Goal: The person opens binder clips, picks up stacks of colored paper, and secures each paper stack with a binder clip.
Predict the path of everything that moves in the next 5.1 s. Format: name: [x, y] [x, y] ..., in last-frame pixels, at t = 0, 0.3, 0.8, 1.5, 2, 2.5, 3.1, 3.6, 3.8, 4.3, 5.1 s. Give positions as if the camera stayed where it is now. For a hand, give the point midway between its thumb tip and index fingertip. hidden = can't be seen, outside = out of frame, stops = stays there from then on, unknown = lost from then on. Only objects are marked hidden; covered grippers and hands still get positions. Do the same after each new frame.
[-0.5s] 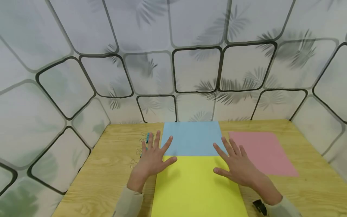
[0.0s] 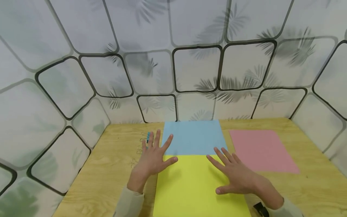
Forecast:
right hand: [211, 172] [213, 183] [212, 189] [211, 192] unknown

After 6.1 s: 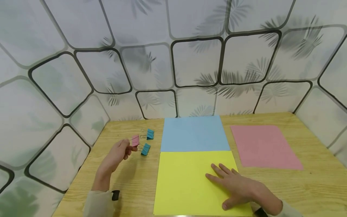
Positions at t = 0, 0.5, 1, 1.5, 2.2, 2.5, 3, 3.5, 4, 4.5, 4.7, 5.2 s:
pink binder clip: [135, 141] [132, 133] [131, 132] [126, 132] [126, 130] [125, 129] [128, 130] [126, 135] [125, 135] [126, 134] [128, 134] [129, 134]
left hand: [130, 143] [128, 131] [130, 134] [128, 133] [129, 131] [126, 129] [136, 130] [138, 131] [134, 132] [135, 131] stops

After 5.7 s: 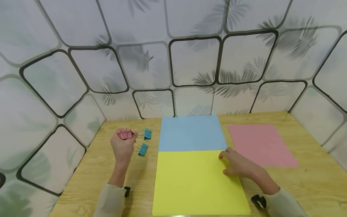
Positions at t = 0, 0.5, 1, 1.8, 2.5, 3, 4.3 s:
right hand: [220, 166] [221, 164] [221, 164] [222, 161] stops

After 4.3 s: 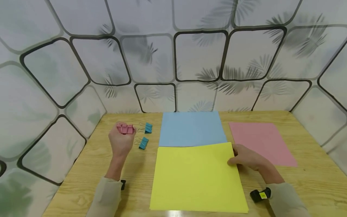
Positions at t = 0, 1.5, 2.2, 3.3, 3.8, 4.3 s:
yellow paper stack: [197, 176] [200, 168] [200, 167] [200, 163] [201, 160] hidden
right hand: [224, 156] [221, 150] [221, 144] [220, 149] [222, 145] unknown

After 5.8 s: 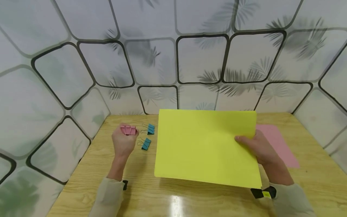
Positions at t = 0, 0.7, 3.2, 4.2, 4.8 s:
pink binder clip: [128, 130] [132, 131] [159, 146] [165, 143] [166, 140]
yellow paper stack: [207, 146] [216, 140] [216, 143] [218, 142] hidden
left hand: [135, 130] [139, 132] [159, 149] [170, 137] [164, 142]
right hand: [233, 134] [245, 128] [244, 131] [247, 131] unknown

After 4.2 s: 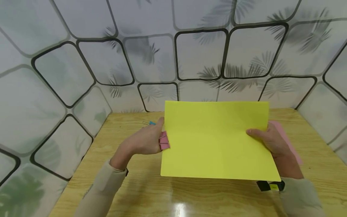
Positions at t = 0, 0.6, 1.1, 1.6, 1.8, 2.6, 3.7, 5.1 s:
pink binder clip: [164, 140] [165, 137] [166, 137] [167, 138] [167, 139] [168, 127] [169, 132] [163, 132]
yellow paper stack: [218, 139] hidden hidden hidden [220, 138] [221, 132] [219, 137] [210, 137]
left hand: [169, 134] [164, 140] [162, 138] [162, 142] [161, 142] [162, 128] [162, 133] [157, 130]

